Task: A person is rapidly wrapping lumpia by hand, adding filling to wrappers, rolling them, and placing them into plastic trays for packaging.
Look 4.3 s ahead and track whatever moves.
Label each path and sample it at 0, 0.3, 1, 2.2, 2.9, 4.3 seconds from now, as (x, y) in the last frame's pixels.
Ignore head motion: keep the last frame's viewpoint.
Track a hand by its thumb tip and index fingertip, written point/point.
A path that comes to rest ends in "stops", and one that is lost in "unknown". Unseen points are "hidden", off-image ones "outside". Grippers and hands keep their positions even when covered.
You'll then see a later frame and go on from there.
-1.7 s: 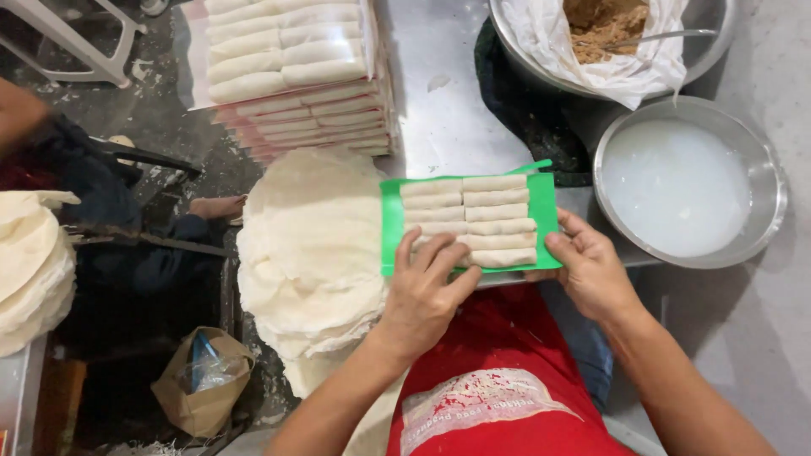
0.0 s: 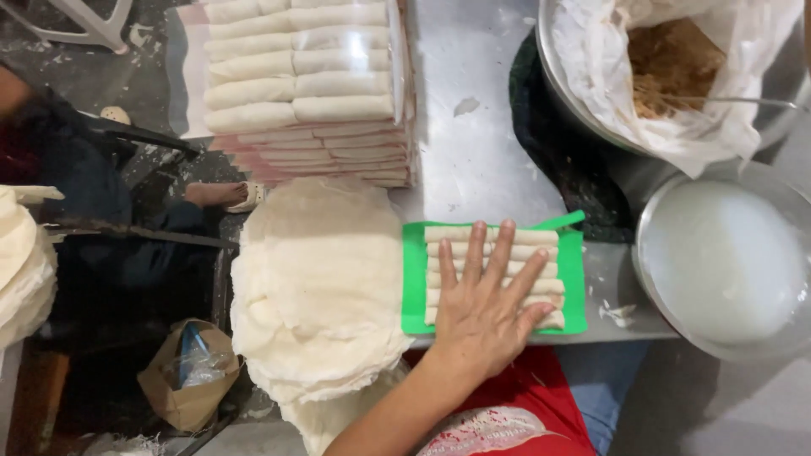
green plastic sheet: (493, 279) (493, 279) (493, 279) (495, 312) (566, 390) (553, 352)
batch of rolled lumpia: (493, 276) (493, 276) (493, 276) (494, 311) (579, 393) (556, 345)
clear printed plastic bag: hidden hidden (527, 105) (489, 225) (489, 230) (501, 241)
left hand: (554, 307)/(547, 248) (550, 296)/(542, 240) (514, 266)/(503, 226) (460, 233)/(456, 246) (465, 294)/(468, 313) (520, 325)/(502, 339)

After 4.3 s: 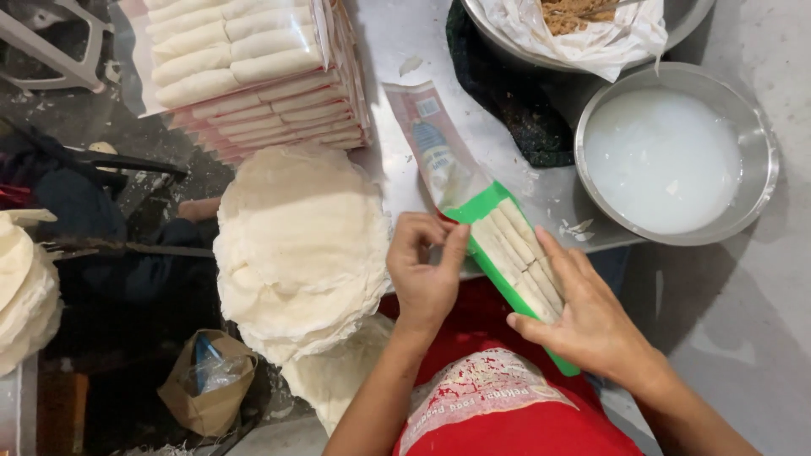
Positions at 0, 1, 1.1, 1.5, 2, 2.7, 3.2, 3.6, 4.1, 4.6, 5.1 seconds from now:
green plastic sheet: (517, 269) (506, 253) (503, 246) (492, 237) (490, 208) (483, 131) (511, 226) (524, 271) (428, 260) (429, 265) (441, 257)
batch of rolled lumpia: (521, 263) (506, 243) (505, 236) (487, 224) (480, 198) (479, 176) (459, 176) (443, 191) outside (415, 30) (397, 48)
clear printed plastic bag: (437, 152) (478, 215) (477, 212) (474, 207) (474, 193) (475, 177) (461, 171) (442, 185) outside (415, 29) (397, 51)
left hand: (466, 227)/(452, 243) (472, 247)/(507, 236) (472, 247)/(513, 235) (440, 242)/(489, 223) (464, 241)/(481, 256) (446, 190)/(406, 138) (459, 161)/(450, 138) (420, 136)/(419, 135) outside (388, 16)/(369, 8) (405, 89)/(414, 85)
right hand: (514, 322)/(538, 225) (507, 310)/(540, 191) (506, 307)/(545, 184) (542, 296)/(550, 214) (529, 281)/(530, 227) (491, 96)/(488, 85) unknown

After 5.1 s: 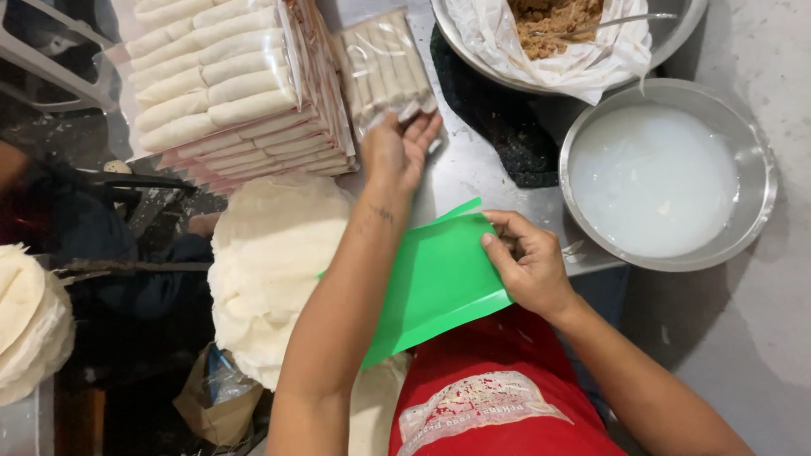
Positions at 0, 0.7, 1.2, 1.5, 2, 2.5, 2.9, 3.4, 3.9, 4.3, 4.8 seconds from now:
green plastic sheet: (431, 281) (426, 292) (431, 295) (431, 296) (376, 288) (169, 117) stops
batch of rolled lumpia: (384, 70) (365, 30) (369, 21) (369, 34) (357, 60) stops
clear printed plastic bag: (384, 73) (365, 33) (368, 23) (369, 36) (359, 66) stops
thin round lumpia wrapper: (276, 263) (276, 263) (276, 263) (276, 263) (276, 263) (276, 263) (280, 275) (409, 203) (445, 245) (433, 256) (442, 253)
left hand: (393, 111)/(403, 105) (417, 57)/(398, 12) (410, 51)/(400, 13) (405, 58)/(392, 6) (197, 263)/(197, 264) (180, 339)/(187, 334) (200, 330)/(184, 329) (257, 328)/(250, 324) (452, 326)/(427, 307) (424, 307)/(430, 317) (438, 312)/(438, 316)
right hand: (487, 237)/(478, 218) (485, 243)/(481, 224) (481, 246)/(477, 227) (482, 243)/(481, 230) (466, 198)/(463, 173) (359, 86)/(360, 77) (244, 337)/(233, 303) (462, 225)/(468, 177) (570, 253)/(580, 217) (438, 261)/(447, 201) (391, 263)/(409, 205)

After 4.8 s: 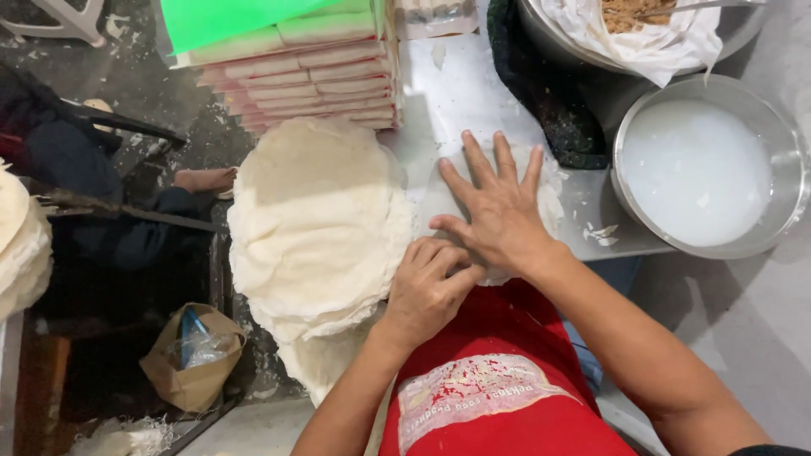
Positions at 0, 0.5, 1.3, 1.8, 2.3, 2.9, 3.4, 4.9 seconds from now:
thin round lumpia wrapper: (488, 213) (492, 212) (492, 212) (492, 212) (492, 212) (492, 212) (492, 212) (490, 194)
metal fork: (697, 6) hidden hidden outside (543, 253) (526, 244) (524, 245) (730, 18)
portion of brown filling: hidden hidden hidden outside (489, 247) (491, 244) (492, 245) (493, 222)
left hand: (480, 270)/(479, 274) (475, 264)/(481, 275) (473, 261)/(479, 274) (473, 258)/(480, 272) (477, 261)/(477, 272) (468, 266)/(472, 276) (469, 266)/(471, 277) (466, 214)/(476, 208)
right hand: (434, 218)/(453, 165) (674, 21)/(655, 12) outside outside/(739, 2) (573, 266)/(540, 253) (585, 252)/(546, 241) (588, 247)/(548, 241) (518, 223)/(506, 195)

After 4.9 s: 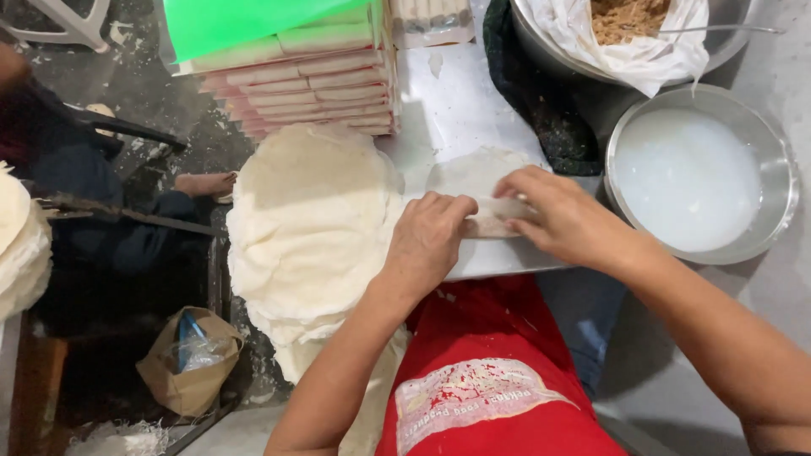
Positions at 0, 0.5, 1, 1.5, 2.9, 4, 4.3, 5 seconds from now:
thin round lumpia wrapper: (484, 198) (487, 197) (486, 196) (491, 196) (468, 192) (469, 184) (469, 181) (466, 167)
left hand: (461, 217)/(471, 211) (470, 231)/(476, 221) (476, 243)/(479, 240) (476, 229)/(505, 219) (468, 232)/(472, 218) (451, 198)/(451, 201) (447, 196)/(447, 197) (443, 181)/(443, 180)
right hand: (511, 227)/(500, 199) (489, 234)/(483, 229) (493, 237)/(495, 239) (540, 244)/(545, 207) (482, 228)/(480, 223) (479, 188)/(479, 192) (484, 193)/(483, 187) (488, 166)/(481, 168)

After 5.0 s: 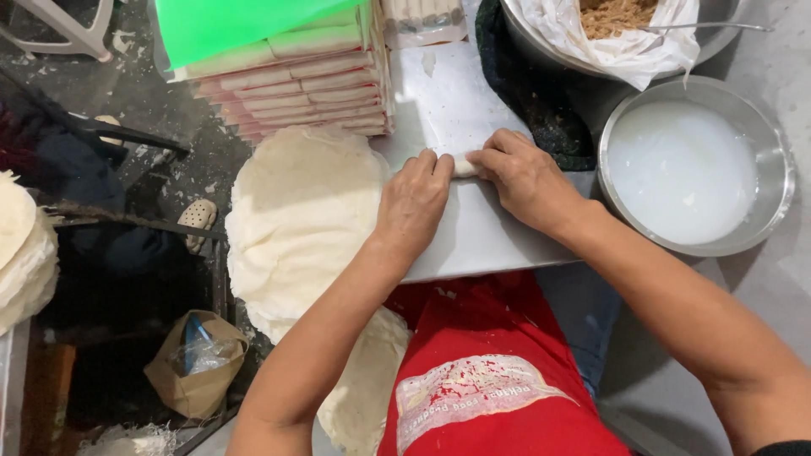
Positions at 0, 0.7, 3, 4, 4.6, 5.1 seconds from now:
green plastic sheet: (256, 24) (256, 24) outside (265, 15) stops
thin round lumpia wrapper: (461, 166) (462, 184) hidden hidden hidden hidden
thin round lumpia wrapper: (309, 223) (309, 223) (309, 223) (311, 222) (363, 169) (455, 148)
left hand: (439, 181)/(438, 179) (452, 194)/(443, 188) (215, 46)/(234, 29) (218, 273)/(212, 253) (318, 160)/(315, 146) (432, 168)/(435, 166)
right hand: (482, 164)/(475, 166) (481, 192)/(476, 183) unknown

